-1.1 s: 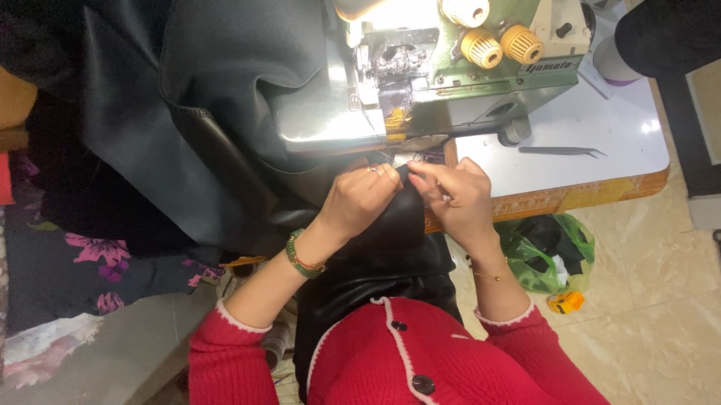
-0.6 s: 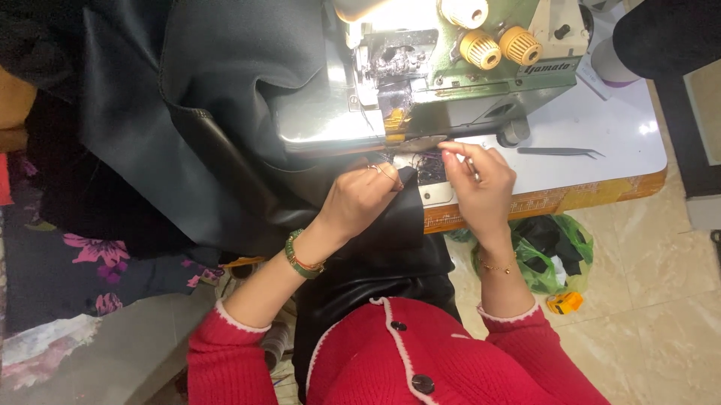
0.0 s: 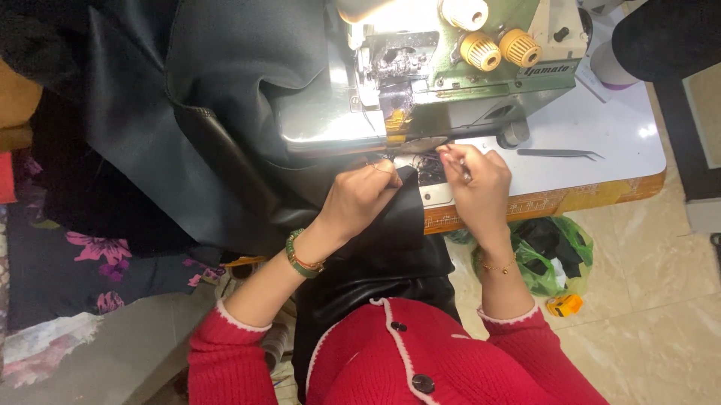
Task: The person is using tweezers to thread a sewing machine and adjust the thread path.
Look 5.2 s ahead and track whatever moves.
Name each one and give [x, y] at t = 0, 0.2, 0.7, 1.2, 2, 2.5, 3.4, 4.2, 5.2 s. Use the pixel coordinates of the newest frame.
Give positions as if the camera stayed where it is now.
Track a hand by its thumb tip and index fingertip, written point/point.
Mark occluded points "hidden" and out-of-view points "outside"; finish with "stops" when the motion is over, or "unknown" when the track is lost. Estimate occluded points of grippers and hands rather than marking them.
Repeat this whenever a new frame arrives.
small metal thread snips: [463, 168] [464, 158] [443, 178] [451, 169] [491, 167] [514, 157] [428, 176] [445, 163] [483, 160]
left hand: [397, 183]/[391, 187] [407, 173]/[396, 168] [403, 158]/[396, 159] [398, 162]/[375, 174] [396, 157]/[373, 173] [414, 188]/[404, 175] [398, 151]/[393, 161] [410, 191]/[391, 175] [413, 177]/[419, 160]
right hand: [443, 156]/[443, 159] [449, 154]/[457, 166] [420, 173]/[413, 174] [431, 164]/[417, 170] [468, 144]/[461, 154] [493, 136]/[483, 145] [424, 187]/[432, 188] [410, 161]/[410, 168] [455, 149]/[454, 159]

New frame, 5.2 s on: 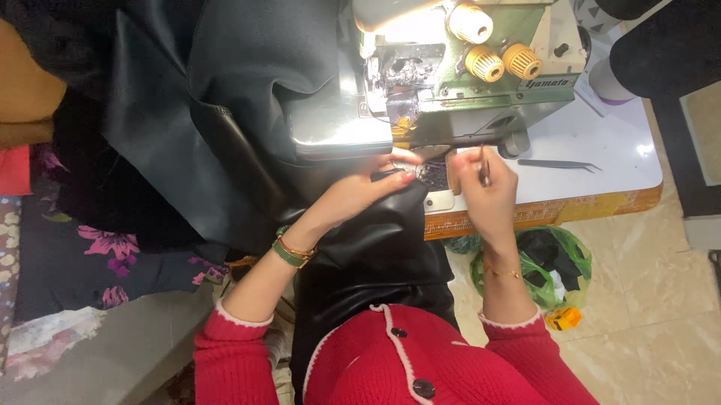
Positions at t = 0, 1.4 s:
black leather garment: [275, 189] [220, 197]
small metal thread snips: [484, 166] [542, 173]
left hand: [417, 179]/[423, 164] [343, 147]/[324, 108]
right hand: [458, 155]/[456, 165] [535, 173]/[528, 168]

